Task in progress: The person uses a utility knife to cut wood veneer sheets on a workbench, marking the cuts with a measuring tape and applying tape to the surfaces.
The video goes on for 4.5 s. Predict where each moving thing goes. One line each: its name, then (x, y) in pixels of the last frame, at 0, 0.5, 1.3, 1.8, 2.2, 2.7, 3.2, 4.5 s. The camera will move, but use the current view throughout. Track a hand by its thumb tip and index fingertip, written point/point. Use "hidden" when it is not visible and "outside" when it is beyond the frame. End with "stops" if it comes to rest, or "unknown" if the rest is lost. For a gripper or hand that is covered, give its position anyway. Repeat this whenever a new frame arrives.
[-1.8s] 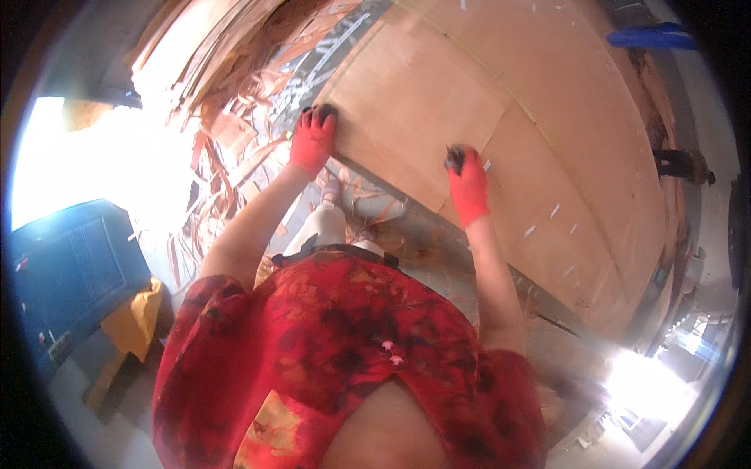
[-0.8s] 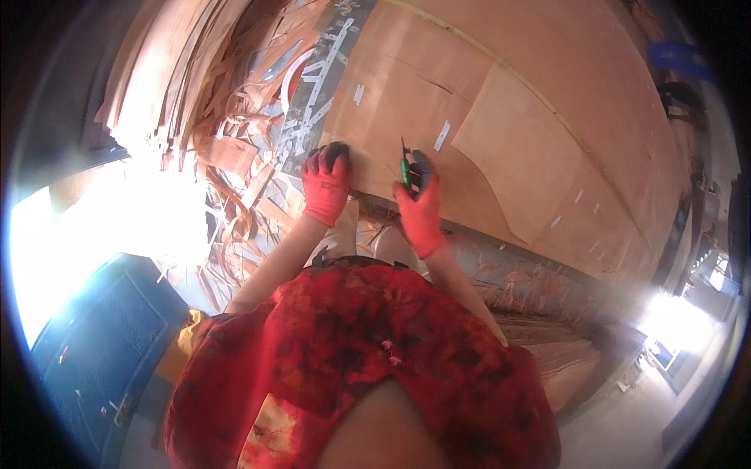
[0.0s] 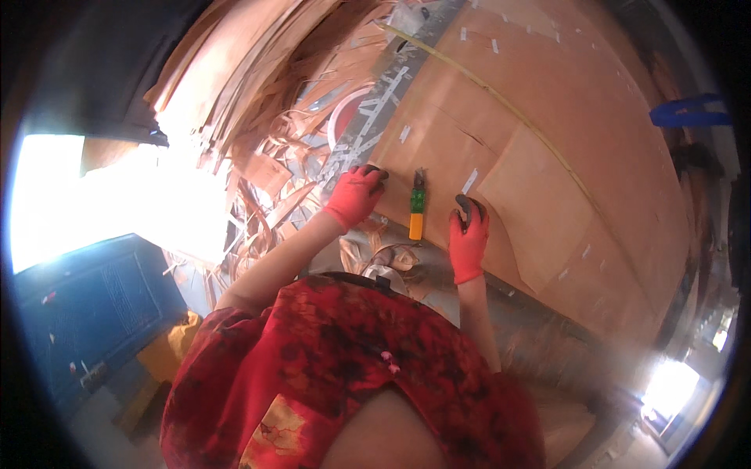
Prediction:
white perforated tape strip: hidden hidden hidden outside outside outside (346, 35) (389, 40)
left hand: (380, 188)/(383, 174) (330, 94)/(333, 93) (383, 20)/(389, 41) outside outside outside (316, 30)/(322, 35) (373, 18)/(369, 19)
right hand: (452, 215)/(459, 200) (394, 149)/(401, 135) (354, 97)/(361, 90) (358, 27)/(365, 23) outside outside (325, 26)/(329, 29) (394, 75)/(408, 72)

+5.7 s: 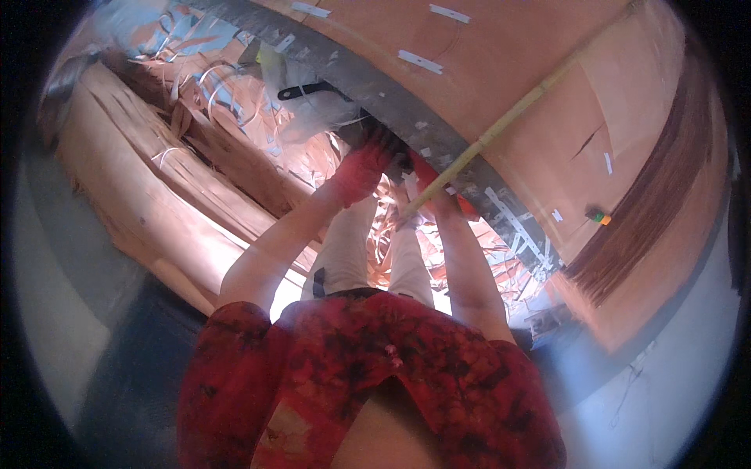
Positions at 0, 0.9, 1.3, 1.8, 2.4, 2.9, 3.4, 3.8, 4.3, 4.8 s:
white perforated tape strip: hidden (524, 308) (574, 321) (625, 283) (619, 210) (554, 240) (559, 242) (555, 237) (567, 252) (575, 253)
left hand: (381, 169)/(394, 146) (502, 302)/(521, 291) (568, 302)/(585, 298) (620, 265)/(631, 258) (610, 237)/(610, 227) (560, 254)/(562, 244) (564, 251)/(566, 245) (563, 252)/(563, 246) (585, 264)/(571, 264) (582, 263)/(575, 255)
right hand: (406, 154)/(408, 139) (546, 305)/(537, 303) (588, 317)/(579, 310) (629, 273)/(624, 268) (667, 201)/(655, 208) (622, 233)/(615, 230) (569, 223)/(551, 227) (580, 233)/(570, 228) (573, 252)/(569, 248) (584, 256)/(581, 254)

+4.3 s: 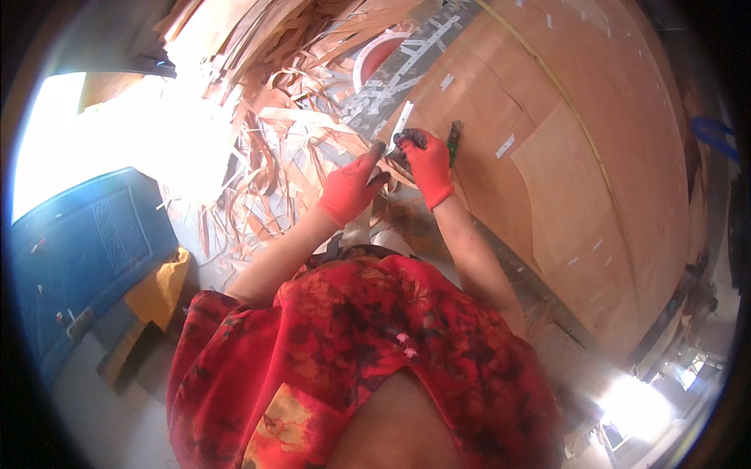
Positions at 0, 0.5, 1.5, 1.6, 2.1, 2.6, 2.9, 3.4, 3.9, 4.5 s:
green and yellow utility knife: (453, 144) (453, 144) (453, 144) (453, 144) (453, 144) (453, 144) (449, 157) (512, 159) stops
white perforated tape strip: (399, 129) (404, 132) (396, 125) (377, 129) (424, 166) (437, 145) (435, 143) (439, 145) (406, 171) (460, 190)
left hand: (382, 176)/(379, 150) (387, 161)/(393, 149) (384, 140)/(384, 142) (366, 136)/(366, 137) (416, 177)/(416, 179) (430, 157)/(429, 163) (429, 155)/(425, 161) (430, 157)/(425, 162) (401, 182)/(400, 185) (455, 200)/(453, 202)
right hand: (399, 139)/(399, 138) (402, 152)/(406, 140) (426, 134)/(414, 119) (426, 133)/(414, 117) (458, 186)/(473, 164) (448, 170)/(472, 145) (440, 169)/(462, 136) (458, 172)/(450, 149) (488, 175)/(482, 158) (464, 216)/(462, 196)

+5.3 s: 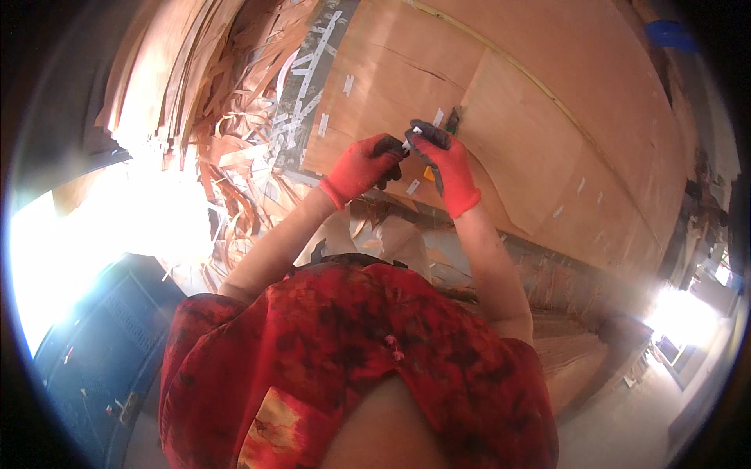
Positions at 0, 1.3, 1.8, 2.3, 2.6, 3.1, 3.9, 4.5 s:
green and yellow utility knife: (451, 127) (441, 142) (455, 158) (464, 99) (453, 90) (448, 89) (487, 96) (491, 100)
white perforated tape strip: (411, 140) (375, 174) stops
left hand: (396, 154)/(401, 154) (411, 112)/(411, 101) stops
right hand: (421, 138)/(418, 127) (442, 138)/(464, 104) (461, 157)/(471, 124) (468, 115)/(461, 88) (464, 105)/(451, 79) (462, 105)/(449, 80) (489, 106)/(493, 80) (439, 93)/(444, 52)

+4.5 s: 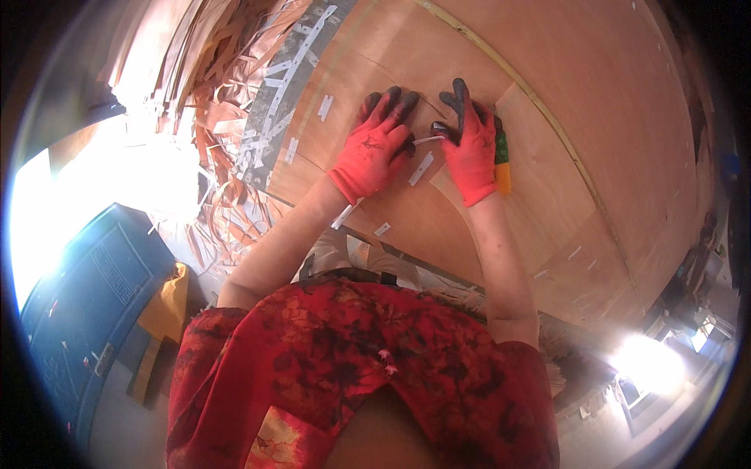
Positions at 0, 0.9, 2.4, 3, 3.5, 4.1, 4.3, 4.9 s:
white perforated tape strip: (344, 216) hidden (350, 176) (350, 180) (335, 191) (349, 191) (338, 180) (325, 158)
right hand: (442, 128)/(458, 82) (440, 123)/(459, 81) (436, 125)/(427, 100) (435, 129)/(414, 105) (493, 140)/(496, 114) (446, 144)/(431, 121) (447, 141)/(433, 117) (411, 103)/(393, 79)

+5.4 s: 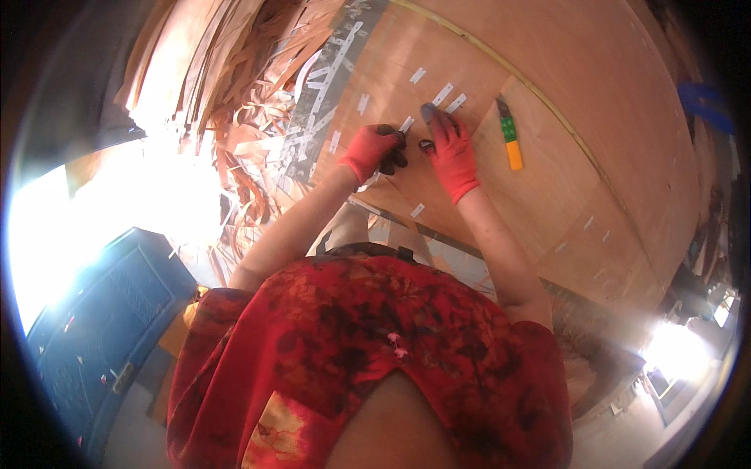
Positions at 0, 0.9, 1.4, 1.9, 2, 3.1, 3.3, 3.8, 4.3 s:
green and yellow utility knife: (509, 132) (502, 123) (525, 195) (565, 286) (566, 288) (636, 231) (657, 207) (666, 222) (636, 249)
white perforated tape strip: (399, 132) (400, 137) (483, 214) (542, 322) (540, 322) (588, 343) stops
long thin yellow bamboo stick: (541, 97) (541, 97) (541, 97) (541, 97) (541, 97) (612, 191) (635, 178) (677, 186) (677, 186)
left hand: (401, 138)/(404, 145) (398, 149)/(407, 151) (488, 234)/(497, 235) (596, 414)/(602, 406) (602, 420)/(607, 410) (572, 244)/(581, 225) (570, 245)/(579, 227) (566, 247)/(574, 229) (567, 241)/(578, 223)
right hand: (427, 143)/(423, 112) (506, 144)/(516, 127) (511, 207)/(520, 197) (555, 286)/(562, 279) (557, 287)/(564, 281) (638, 235)/(641, 227) (658, 210)/(659, 204) (661, 221)/(670, 215) (632, 251)/(641, 241)

